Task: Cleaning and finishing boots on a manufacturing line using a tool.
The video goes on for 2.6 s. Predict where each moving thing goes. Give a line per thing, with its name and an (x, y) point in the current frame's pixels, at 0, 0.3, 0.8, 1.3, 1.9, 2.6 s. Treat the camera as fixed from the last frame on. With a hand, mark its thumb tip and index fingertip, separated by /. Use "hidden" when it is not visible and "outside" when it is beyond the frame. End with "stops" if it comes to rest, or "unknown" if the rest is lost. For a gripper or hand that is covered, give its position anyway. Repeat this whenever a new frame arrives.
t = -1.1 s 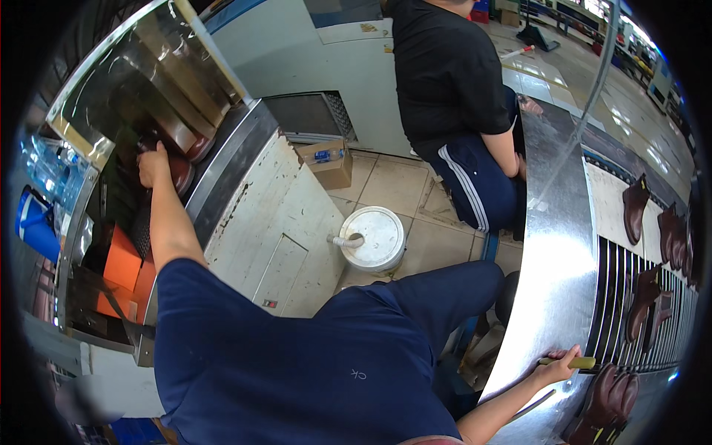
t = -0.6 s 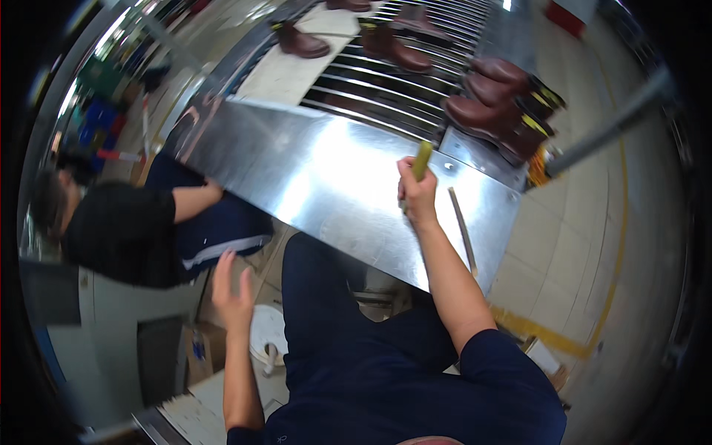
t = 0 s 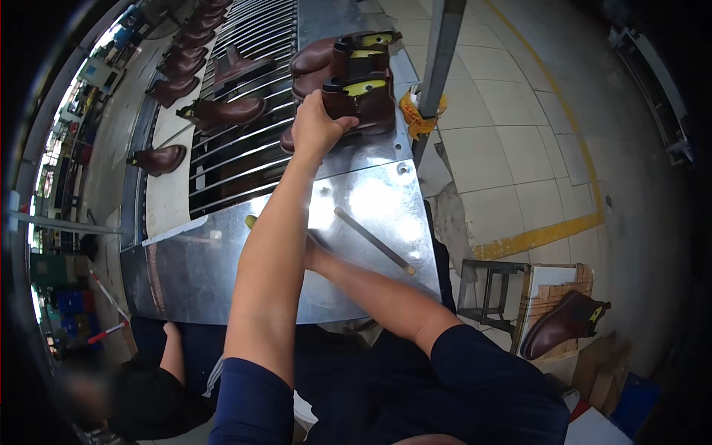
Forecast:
yellow-green stick tool: (254, 224) (275, 222) (285, 220) (289, 233) (273, 274) (293, 279)
brown leather boot with yellow-green last: (350, 112) (207, 142) (269, 334) (282, 341) (291, 343) (285, 340)
left hand: (355, 122)/(333, 100) (210, 113)/(176, 121) (277, 355)/(251, 352) (304, 353)/(264, 338) (302, 348)/(268, 339) (302, 353)/(278, 336)
right hand: (260, 256)/(263, 237) (263, 237)/(271, 230) (267, 232)/(273, 226) (267, 232)/(267, 222) (262, 250)/(261, 261) (284, 250)/(278, 272)

